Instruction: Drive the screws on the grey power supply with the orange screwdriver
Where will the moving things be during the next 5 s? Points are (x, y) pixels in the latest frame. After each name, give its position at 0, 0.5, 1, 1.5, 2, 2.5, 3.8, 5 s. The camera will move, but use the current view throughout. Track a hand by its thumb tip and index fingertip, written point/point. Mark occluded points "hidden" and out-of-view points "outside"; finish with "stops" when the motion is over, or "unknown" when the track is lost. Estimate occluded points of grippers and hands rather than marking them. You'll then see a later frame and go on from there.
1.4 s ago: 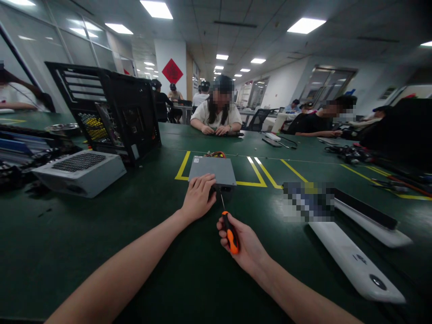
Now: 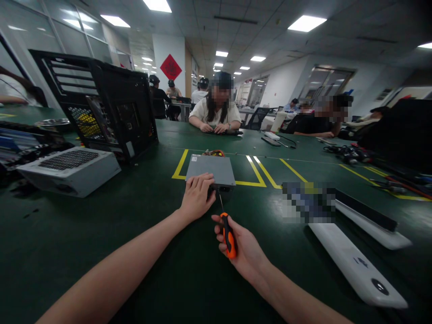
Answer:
orange and black screwdriver: (227, 230) (229, 230) (230, 230) (229, 230) (238, 225) (240, 216) (241, 215) (236, 219)
right hand: (228, 216)/(218, 219) (224, 216)/(223, 221) (227, 216)/(222, 222) (228, 218)/(220, 221) (233, 217)/(233, 216) (234, 218)/(236, 208) (244, 214)/(238, 207) (233, 220)/(232, 218)

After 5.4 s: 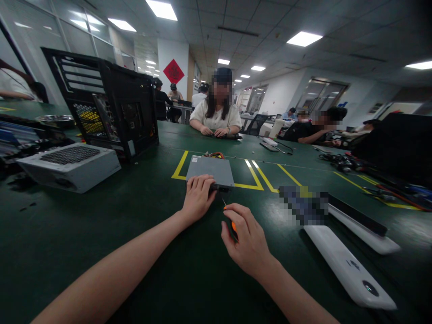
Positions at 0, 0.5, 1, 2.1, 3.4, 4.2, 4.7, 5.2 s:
orange and black screwdriver: (229, 220) (227, 215) (233, 214) (235, 214) (252, 215) (261, 210) (262, 222) (258, 225)
left hand: (214, 191)/(216, 183) (214, 191)/(216, 183) (214, 192)/(218, 187) (214, 191)/(216, 183) (214, 193)/(216, 185) (224, 211)/(223, 210) stops
right hand: (226, 226)/(223, 213) (231, 224)/(224, 220) (232, 222)/(227, 216) (232, 221)/(232, 209) (250, 219)/(251, 213) (261, 212)/(263, 207) (268, 212)/(267, 209) (262, 217)/(261, 214)

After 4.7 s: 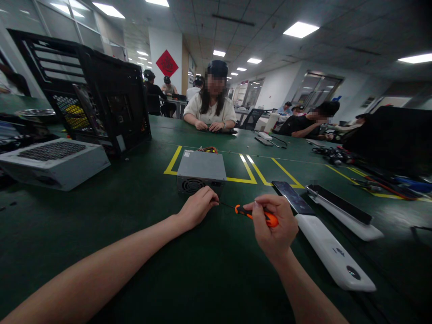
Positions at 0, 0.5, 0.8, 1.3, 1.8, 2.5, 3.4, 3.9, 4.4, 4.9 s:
orange and black screwdriver: (250, 214) (246, 217) (245, 217) (240, 229) (238, 231) (237, 228) (236, 230) (242, 232) (244, 233) (240, 231)
left hand: (215, 203)/(217, 202) (217, 205)/(218, 204) (216, 204)/(218, 204) (216, 206)/(217, 205) (219, 200)/(224, 196) (221, 189)/(226, 195) (225, 190)/(226, 196) (224, 197)/(228, 191) (224, 195)/(228, 188) (225, 195)/(230, 191)
right hand: (256, 204)/(255, 201) (251, 209)/(249, 206) (248, 212)/(247, 209) (237, 229)/(236, 223) (232, 234)/(228, 233) (229, 232)/(228, 231) (229, 236)/(226, 235) (235, 235)/(232, 235) (237, 235)/(234, 235) (231, 232)/(229, 233)

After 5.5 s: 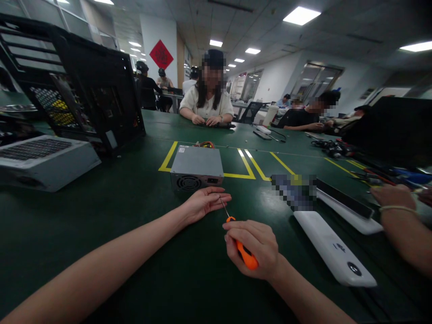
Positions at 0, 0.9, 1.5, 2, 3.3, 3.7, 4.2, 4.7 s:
orange and black screwdriver: (237, 236) (232, 242) (226, 236) (226, 224) (230, 216) (231, 216) (233, 213) (233, 211)
small screw: (220, 198) (220, 196) (220, 192) (221, 185) hidden hidden hidden hidden
left hand: (222, 195)/(224, 190) (220, 196)/(222, 192) (219, 191)/(225, 189) (219, 189)/(225, 186) (222, 193)/(225, 190) (217, 192)/(218, 183) (216, 191)/(217, 183) (216, 192)/(218, 188)
right hand: (229, 239)/(226, 239) (223, 248)/(223, 251) (218, 247)/(217, 244) (219, 230)/(218, 229) (221, 229)/(221, 224) (227, 225)/(223, 217) (231, 219)/(230, 210) (230, 222)/(225, 218)

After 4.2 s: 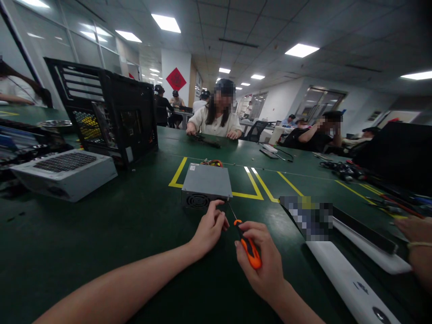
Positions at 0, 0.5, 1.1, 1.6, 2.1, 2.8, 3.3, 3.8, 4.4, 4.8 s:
right hand: (242, 244)/(242, 235) (241, 248)/(236, 242) (239, 245)/(237, 236) (236, 249)/(234, 236) (233, 253)/(231, 253) (232, 255)/(232, 253) (236, 250)/(233, 240) (238, 246)/(237, 240) (238, 250)/(236, 239) (238, 252)/(237, 239)

